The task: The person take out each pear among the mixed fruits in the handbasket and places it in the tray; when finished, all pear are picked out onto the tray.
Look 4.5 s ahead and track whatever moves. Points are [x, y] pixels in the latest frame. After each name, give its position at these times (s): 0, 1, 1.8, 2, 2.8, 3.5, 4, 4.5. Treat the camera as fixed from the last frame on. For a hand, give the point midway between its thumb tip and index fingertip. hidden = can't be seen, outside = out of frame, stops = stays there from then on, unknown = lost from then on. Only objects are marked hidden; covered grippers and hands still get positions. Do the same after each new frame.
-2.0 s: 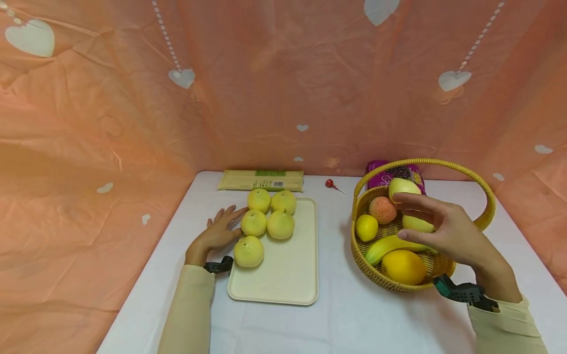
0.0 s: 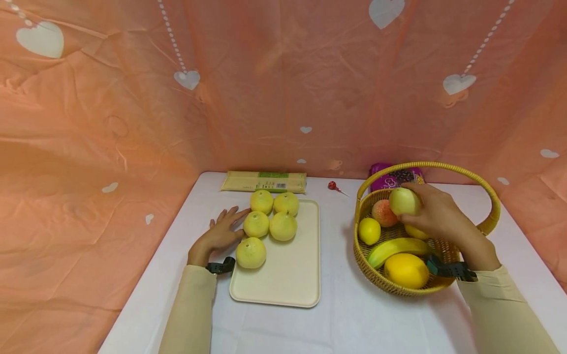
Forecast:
yellow-green pear: [405, 203] [368, 224] [304, 234] [293, 241] [279, 255] stops
right hand: [397, 202] [360, 225] [297, 236] [286, 242] [272, 255] [272, 256] [272, 256] [279, 256]

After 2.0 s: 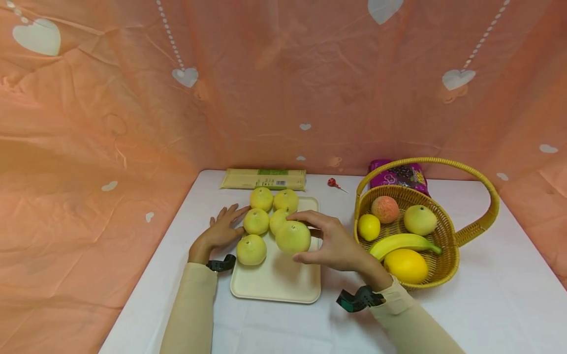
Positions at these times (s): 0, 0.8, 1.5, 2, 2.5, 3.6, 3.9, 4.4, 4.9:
yellow-green pear: [293, 238] [279, 253] stops
right hand: [286, 240] [272, 252] [273, 254] [272, 254] [279, 253] [387, 230] [404, 217] stops

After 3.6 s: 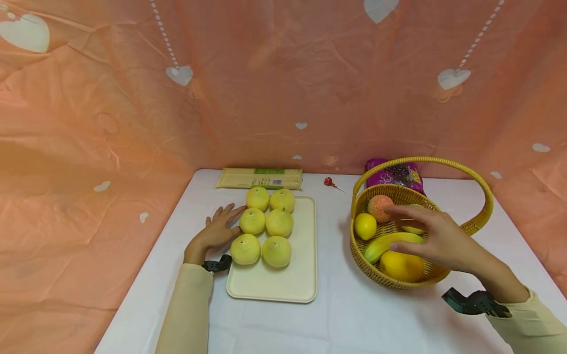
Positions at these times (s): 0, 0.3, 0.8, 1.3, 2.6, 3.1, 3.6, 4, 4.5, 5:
yellow-green pear: [415, 219] [415, 219] [415, 219] [413, 219] [409, 216] [397, 231] [350, 250] [306, 267] [273, 285] [261, 288]
right hand: [383, 230] [400, 216] [407, 213] [404, 216] [399, 214] [388, 232] [342, 251] [300, 268] [266, 285] [253, 289]

